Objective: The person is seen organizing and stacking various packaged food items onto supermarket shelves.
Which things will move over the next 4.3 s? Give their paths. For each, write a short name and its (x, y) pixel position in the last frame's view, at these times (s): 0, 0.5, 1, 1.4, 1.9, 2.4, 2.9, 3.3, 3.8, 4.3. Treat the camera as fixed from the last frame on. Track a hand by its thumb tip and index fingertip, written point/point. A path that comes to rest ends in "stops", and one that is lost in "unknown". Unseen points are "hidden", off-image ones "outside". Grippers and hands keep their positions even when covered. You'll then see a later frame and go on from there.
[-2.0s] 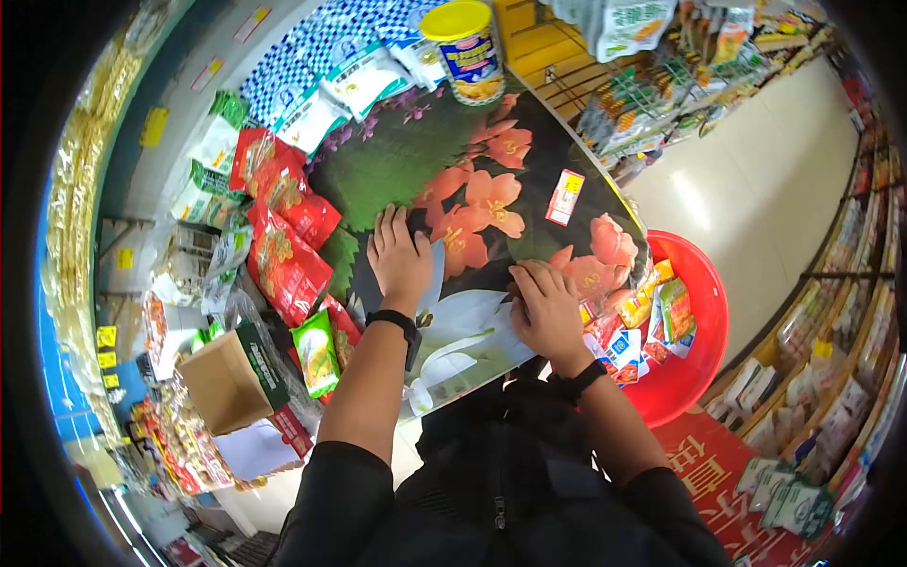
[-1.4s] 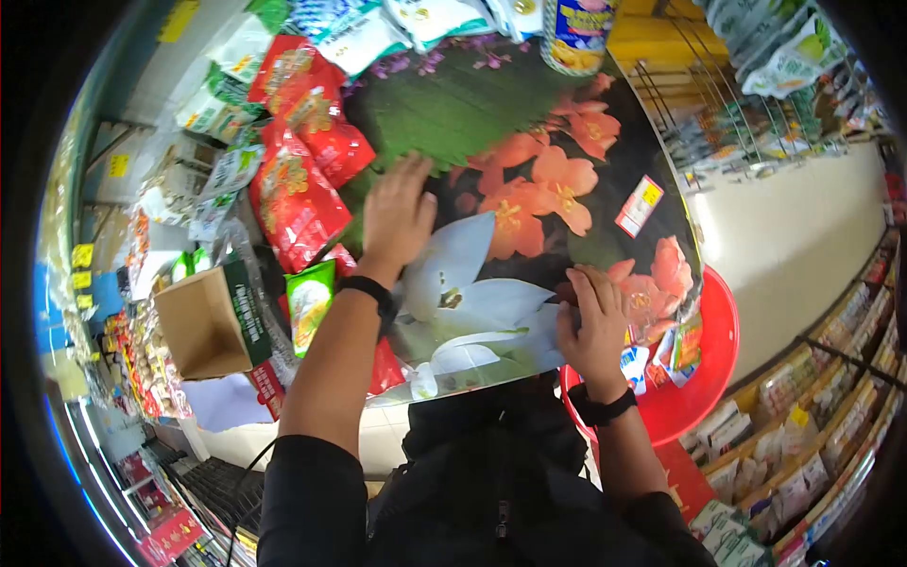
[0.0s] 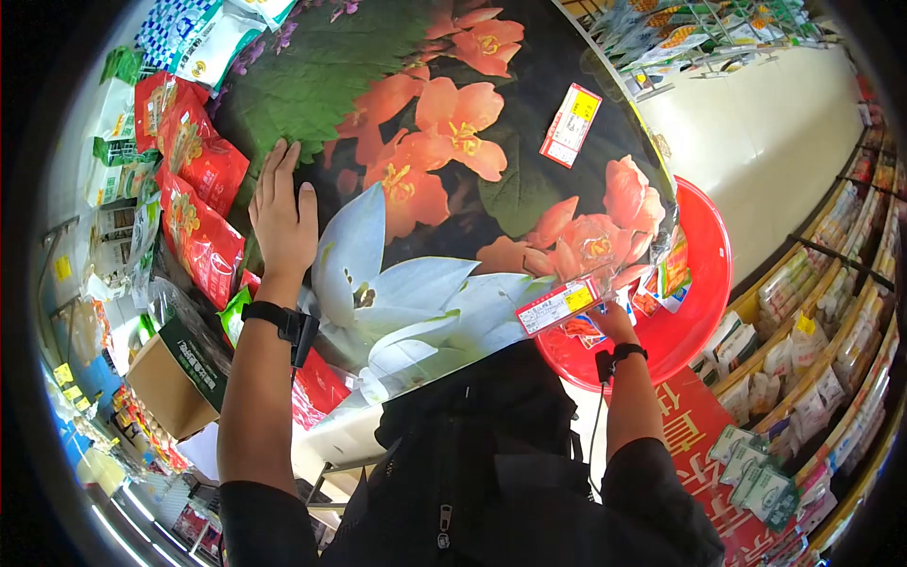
stack of white and blue spicy radish packets: hidden (610, 306) (758, 288) (401, 254) (353, 293) (352, 297) (374, 333) (371, 349) (216, 392) (155, 448)
right hand: (589, 312)/(600, 303) (576, 324)/(591, 313) (748, 309)/(752, 304) (555, 228)/(559, 195) (516, 244)/(521, 189) (509, 249)/(512, 196) (513, 249)/(504, 195) (450, 247)/(461, 184) (266, 280)/(242, 222) (223, 379)/(199, 317)

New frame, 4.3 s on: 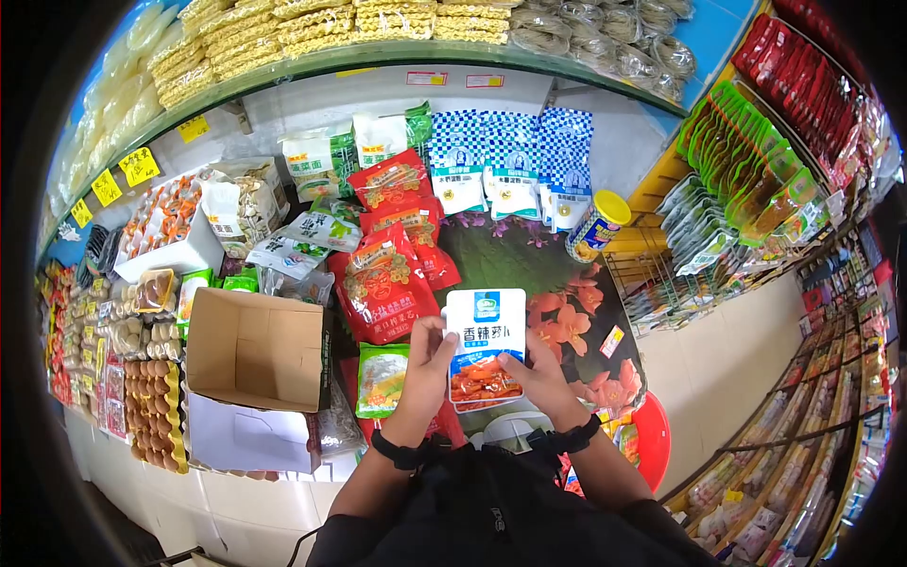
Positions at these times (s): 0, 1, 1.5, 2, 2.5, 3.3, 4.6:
stack of white and blue spicy radish packets: (486, 347) (504, 334) (525, 332) (521, 337) (517, 341) (517, 348) (498, 352)
left hand: (451, 335)/(443, 324) (459, 348)/(461, 323) (478, 356)/(476, 331) (492, 363)/(484, 332) (496, 367)/(485, 334) (507, 380)/(499, 342) (499, 363)/(489, 350)
right hand: (500, 359)/(501, 326) (562, 339)/(568, 308) (564, 349)/(572, 315) (548, 358)/(554, 321) (548, 361)/(549, 326) (530, 367)/(544, 319) (569, 475)/(595, 466)

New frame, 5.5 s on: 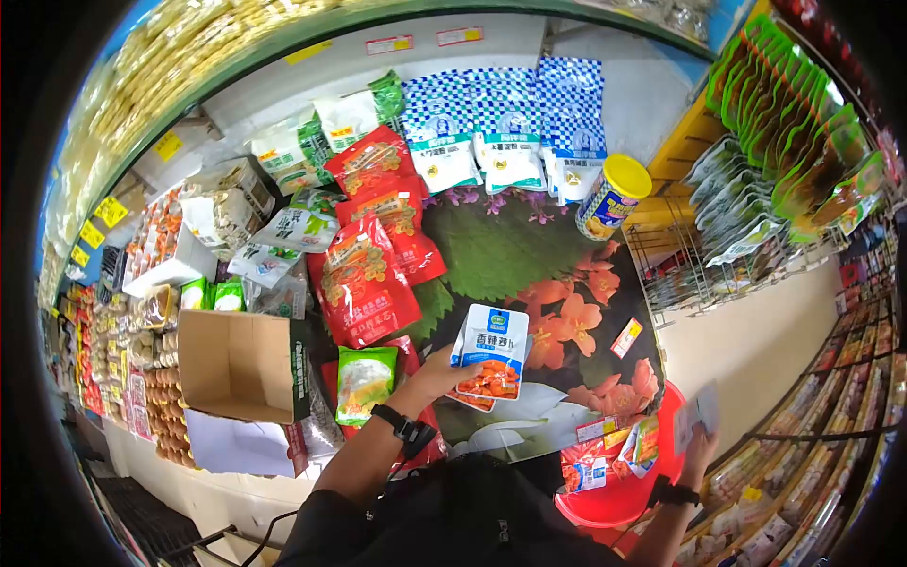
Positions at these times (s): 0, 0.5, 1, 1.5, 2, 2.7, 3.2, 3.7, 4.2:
stack of white and blue spicy radish packets: (490, 353) (420, 367) (389, 375) (374, 391) (400, 385) (433, 380) (471, 378) (465, 385) (454, 387)
single white and blue spicy radish packet: (696, 418) (454, 370) (465, 346) (404, 380) (435, 407) (448, 385) (473, 383) (467, 390) (457, 391)
left hand: (481, 368)/(482, 349) (428, 400)/(432, 361) (366, 400)/(372, 368) (387, 430)/(383, 382) (400, 422)/(388, 384) (433, 426)/(427, 378) (453, 391)/(455, 367) (450, 397)/(454, 374) (439, 394)/(443, 370)
right hand: (699, 424)/(699, 417) (472, 406)/(444, 401) (482, 390)/(477, 364) (421, 414)/(397, 387) (440, 406)/(458, 340) (454, 399)/(476, 344) (482, 389)/(484, 364) (474, 389)/(479, 367) (480, 396)/(474, 377)

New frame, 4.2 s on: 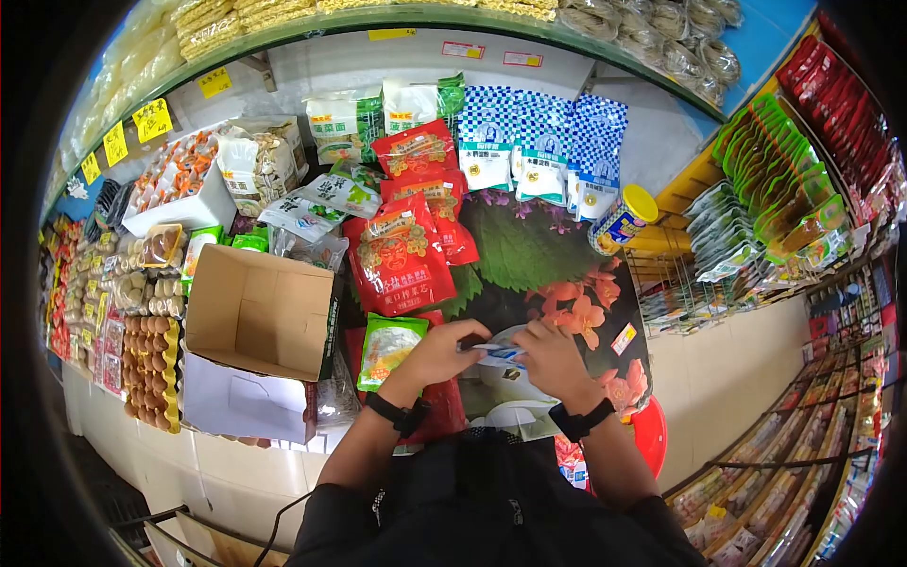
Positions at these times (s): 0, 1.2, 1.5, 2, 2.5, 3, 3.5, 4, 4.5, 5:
stack of white and blue spicy radish packets: (497, 352) (509, 357) (507, 358) (507, 362) (510, 370) (517, 366) (498, 365) (505, 351) (509, 364) (516, 368)
single white and blue spicy radish packet: (499, 356) (509, 362) (507, 361) (508, 363) (510, 372) (517, 367) (497, 366) (505, 351) (509, 364) (516, 368)
left hand: (482, 357)/(487, 336) (479, 362)/(483, 350) (479, 362)/(480, 346) (475, 354)/(474, 333) (490, 361)/(499, 352) (504, 364)/(504, 359) (491, 346)/(485, 325) (499, 362)/(490, 336) (473, 365)/(470, 352) (400, 356)/(379, 323)
right hand: (519, 361)/(518, 343) (523, 369)/(533, 349) (520, 367)/(532, 350) (518, 380)/(518, 362) (515, 386)/(517, 350) (512, 382)/(511, 357) (510, 380)/(507, 365) (513, 374)/(508, 359) (515, 370)/(517, 354) (522, 369)/(524, 359)

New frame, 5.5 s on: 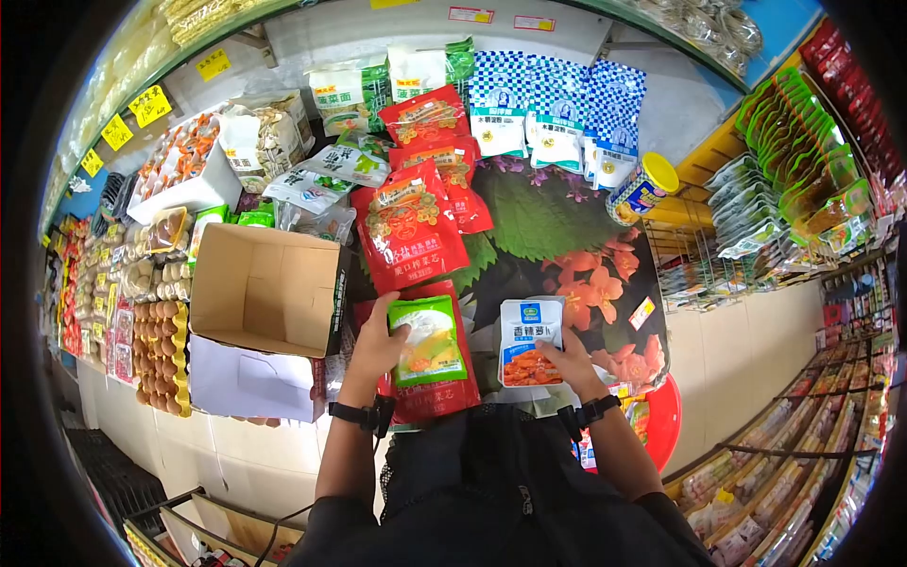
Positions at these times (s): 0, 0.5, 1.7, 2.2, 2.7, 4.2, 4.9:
stack of white and blue spicy radish packets: (531, 342) (544, 341) (588, 333) (585, 329) (589, 329) (586, 321) (587, 319)
single white and blue spicy radish packet: (531, 342) (547, 339) (591, 331) stops
bright green food packet: (427, 340) (486, 328) (545, 331) stops
large red pickled vegetable bag: (408, 227) (408, 227) (411, 226) (446, 226) (450, 226) (458, 225) (445, 218)
left hand: (407, 329)/(396, 295) (466, 319)/(470, 290) (395, 255)/(365, 243) (416, 251)/(400, 231) (411, 216)/(396, 216) (417, 205)/(419, 197) (403, 198)/(394, 189)
right hand: (539, 343)/(541, 334) (555, 342)/(556, 329) (601, 339)/(616, 326) stops

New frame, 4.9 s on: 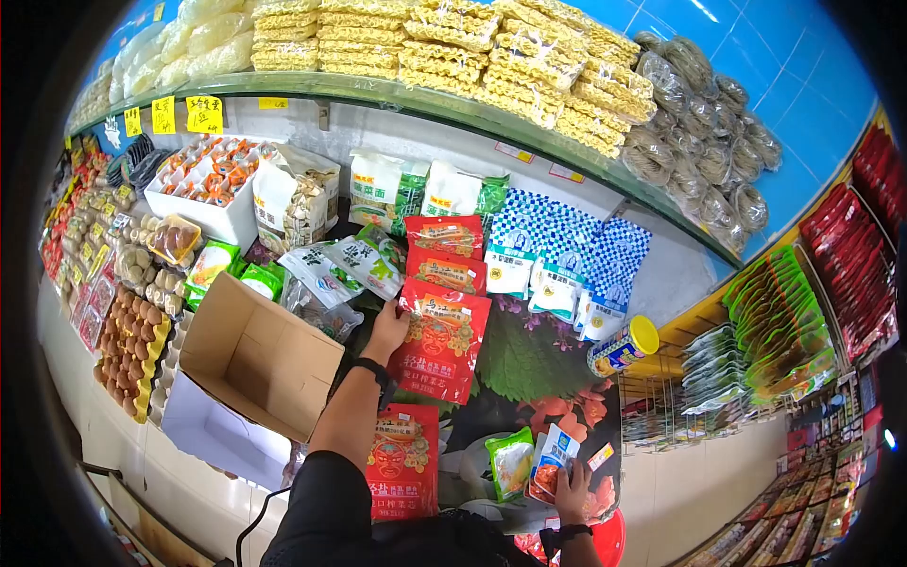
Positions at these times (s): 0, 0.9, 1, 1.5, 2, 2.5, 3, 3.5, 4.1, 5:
stack of white and blue spicy radish packets: (553, 464) (503, 425) stops
single white and blue spicy radish packet: (553, 464) (542, 452) (540, 451) (532, 442) stops
red pickled vegetable bag: (446, 271) (446, 271) (446, 271) (446, 271) (446, 271) (446, 271) (446, 271) (451, 275) (452, 257) (452, 251)
red pickled vegetable bag: (444, 235) (444, 235) (444, 235) (444, 235) (433, 236) (444, 213) (428, 207) (400, 187) stops
left hand: (406, 311)/(400, 299) (431, 297)/(417, 276) (430, 299)/(419, 282) (427, 302)/(410, 281) (426, 303)/(406, 274) (427, 302)/(405, 275) (427, 302)/(404, 276) (427, 306)/(411, 276) (427, 306)/(409, 276) (432, 312)/(425, 288)
right hand: (562, 473)/(573, 463) (469, 295)/(474, 283) (467, 291)/(469, 285) (467, 280)/(481, 284) (455, 228)/(456, 221) (484, 199)/(489, 196) (481, 200)/(489, 177) (444, 266)/(447, 251) (460, 221)/(460, 213) (456, 220)/(457, 213)

